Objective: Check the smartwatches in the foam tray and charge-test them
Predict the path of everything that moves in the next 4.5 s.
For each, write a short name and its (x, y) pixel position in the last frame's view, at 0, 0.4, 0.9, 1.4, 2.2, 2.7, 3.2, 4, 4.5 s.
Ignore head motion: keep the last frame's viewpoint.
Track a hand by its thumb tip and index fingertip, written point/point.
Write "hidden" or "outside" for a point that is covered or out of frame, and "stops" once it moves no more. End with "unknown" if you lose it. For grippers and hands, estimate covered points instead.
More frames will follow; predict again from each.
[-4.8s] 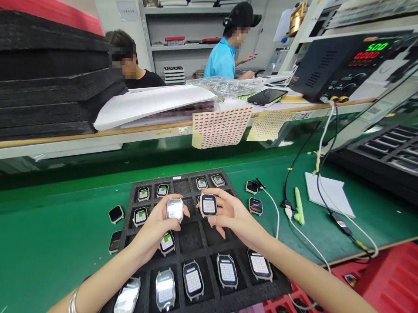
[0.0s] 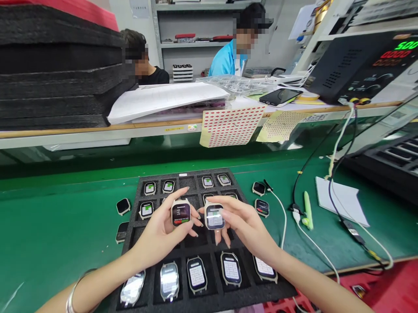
silver smartwatch: (181, 214) (179, 215) (184, 216) (197, 228) (193, 217) stops
silver smartwatch: (214, 217) (212, 218) (214, 219) (218, 229) (218, 213) stops
silver smartwatch: (133, 288) (133, 288) (133, 288) (133, 288) (133, 288) (133, 288) (140, 265) (152, 229) (176, 205)
silver smartwatch: (247, 220) (247, 220) (247, 220) (247, 220) (247, 220) (247, 220) (244, 210) (236, 204) (225, 200)
left hand: (194, 219)/(190, 188) (190, 208)/(190, 190) (197, 223)/(188, 186) (200, 240)/(201, 209) outside/(222, 312) (198, 275)/(202, 261) unknown
right hand: (217, 212)/(207, 199) (217, 225)/(206, 199) (215, 236)/(208, 200) (224, 240)/(211, 218) (238, 290)/(226, 235) (231, 246)/(223, 212) (246, 222)/(233, 209) (241, 209)/(237, 198) (222, 209)/(219, 187)

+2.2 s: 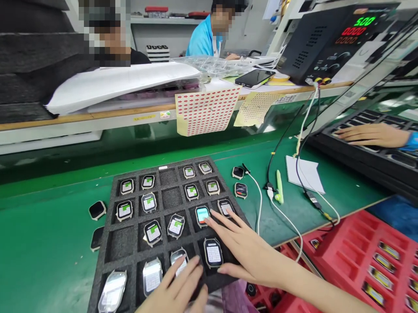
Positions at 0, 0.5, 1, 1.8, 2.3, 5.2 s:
silver smartwatch: (112, 291) (112, 291) (116, 269) (121, 232) (145, 203) hidden
silver smartwatch: (226, 208) (226, 208) (221, 197) (220, 188) (208, 186) hidden
left hand: (199, 296)/(206, 292) (181, 264)/(185, 250) unknown
right hand: (219, 270)/(207, 221) (212, 230)/(203, 200) (226, 206)/(213, 195) (221, 194)/(217, 184) (200, 199)/(197, 176) unknown

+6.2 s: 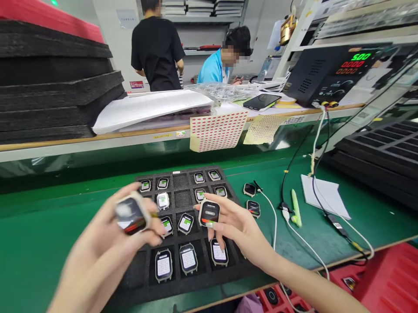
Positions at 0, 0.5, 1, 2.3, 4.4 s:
silver smartwatch: hidden (180, 220) (176, 214) (173, 226) hidden
silver smartwatch: (210, 213) (216, 216) (211, 219) (224, 224) hidden
silver smartwatch: (163, 264) (163, 264) (163, 264) (163, 264) (163, 242)
silver smartwatch: (188, 259) (188, 259) (188, 259) (188, 259) (221, 213)
right hand: (212, 224)/(205, 194) (210, 213)/(205, 201) (208, 229)/(202, 201) (221, 238)/(212, 207) (219, 223)/(214, 194)

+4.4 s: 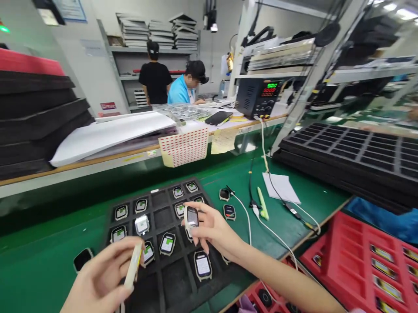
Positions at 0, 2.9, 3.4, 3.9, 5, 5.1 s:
silver smartwatch: (134, 265) hidden hidden hidden (149, 247) (149, 247)
silver smartwatch: (191, 220) hidden hidden (175, 231) (174, 238) (175, 240)

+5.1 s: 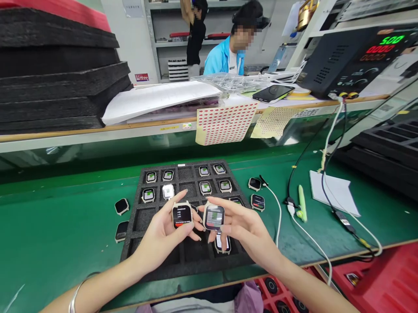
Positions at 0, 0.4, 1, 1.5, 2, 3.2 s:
silver smartwatch: (182, 216) (181, 214) (172, 219) (167, 249) (167, 243) hidden
silver smartwatch: (214, 217) (217, 224) (205, 231) (190, 243) hidden (198, 249)
silver smartwatch: (223, 244) (223, 244) (223, 244) (223, 243) (223, 242) (224, 230)
silver smartwatch: (250, 234) (250, 234) (250, 234) (250, 234) (248, 237) (266, 226)
left hand: (195, 221)/(188, 188) (191, 211)/(190, 191) (185, 227)/(177, 192) (170, 257)/(175, 231) (215, 259)/(217, 242) (219, 235)/(215, 215)
right hand: (219, 223)/(208, 198) (219, 222)/(208, 207) (204, 247)/(194, 211) (198, 256)/(182, 231) (257, 244)/(247, 235) (278, 246)/(251, 205)

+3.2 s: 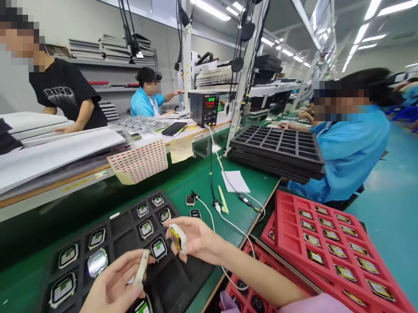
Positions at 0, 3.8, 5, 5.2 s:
silver smartwatch: (141, 268) hidden (109, 275) (106, 280)
silver smartwatch: (177, 237) (137, 246) (140, 257) (144, 261)
right hand: (185, 251)/(167, 225) (151, 254)/(144, 223) (155, 250)/(144, 235) (153, 247)/(146, 243)

